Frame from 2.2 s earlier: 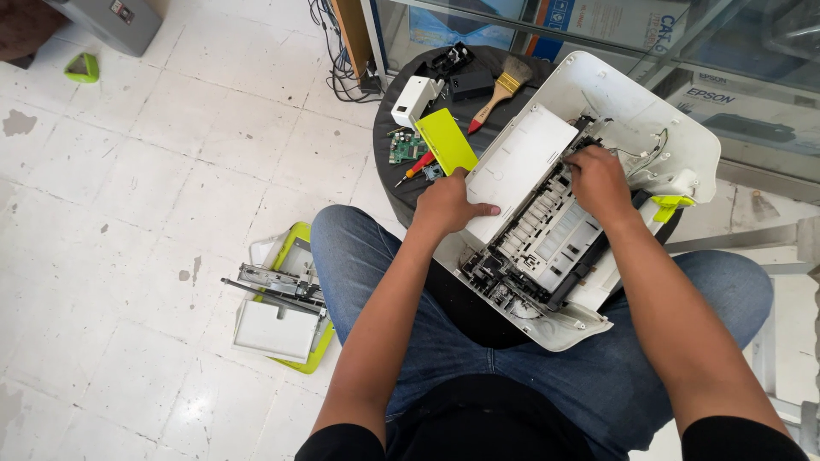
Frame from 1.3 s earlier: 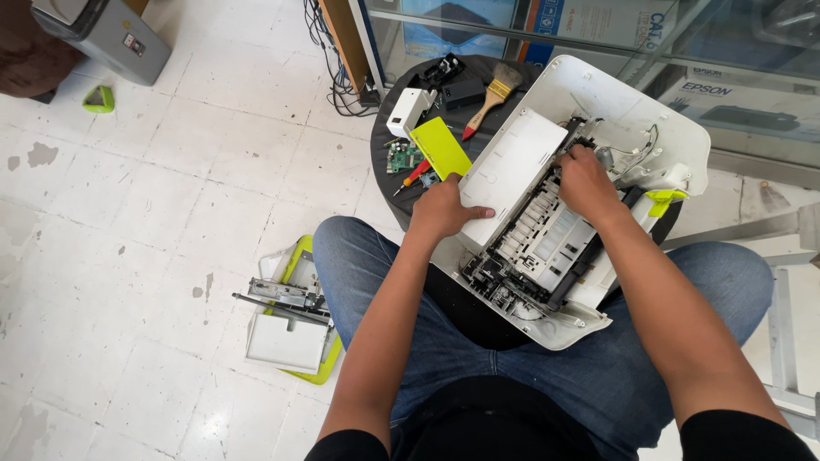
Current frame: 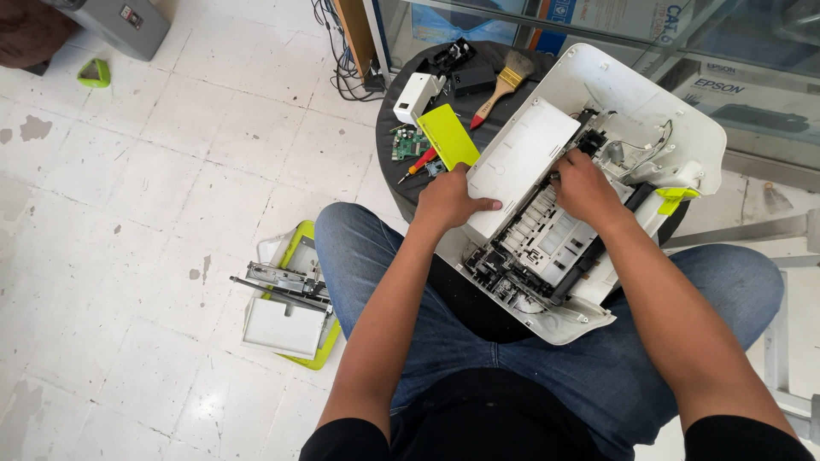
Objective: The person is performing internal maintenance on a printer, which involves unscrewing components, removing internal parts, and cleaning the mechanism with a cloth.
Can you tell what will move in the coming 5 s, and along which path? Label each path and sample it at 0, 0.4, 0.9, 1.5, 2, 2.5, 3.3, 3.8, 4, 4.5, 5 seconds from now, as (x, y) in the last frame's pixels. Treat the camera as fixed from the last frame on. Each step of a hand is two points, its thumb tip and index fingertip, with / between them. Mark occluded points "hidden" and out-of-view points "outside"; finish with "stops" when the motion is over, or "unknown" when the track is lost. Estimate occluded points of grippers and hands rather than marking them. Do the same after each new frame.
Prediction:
small metal printer parts: hidden hidden hidden hidden hidden hidden hidden hidden (533, 227) (611, 228) outside
right hand: (555, 181)/(556, 171) (535, 198)/(534, 194) (523, 212)/(520, 203) (523, 221)/(525, 204) (515, 223)/(516, 215) (502, 236)/(506, 227) (507, 250)/(503, 240) (505, 235)/(500, 232) (537, 229)/(528, 224) (626, 239)/(625, 221) outside

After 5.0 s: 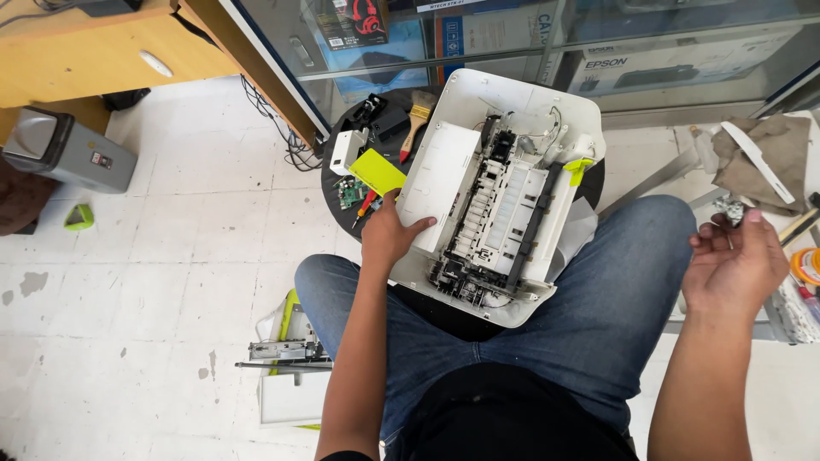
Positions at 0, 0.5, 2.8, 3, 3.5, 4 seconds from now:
small metal printer parts: (730, 207) outside hidden hidden hidden hidden
white cleaning cloth: (578, 229) (578, 229) (578, 229) (578, 229) (578, 229) (562, 248)
left hand: (434, 217)/(394, 189) (424, 208)/(399, 191) stops
right hand: (747, 209)/(739, 221) outside (772, 290)/(797, 252) (632, 205)/(631, 200) (578, 221)/(588, 206) (581, 230)/(580, 227)

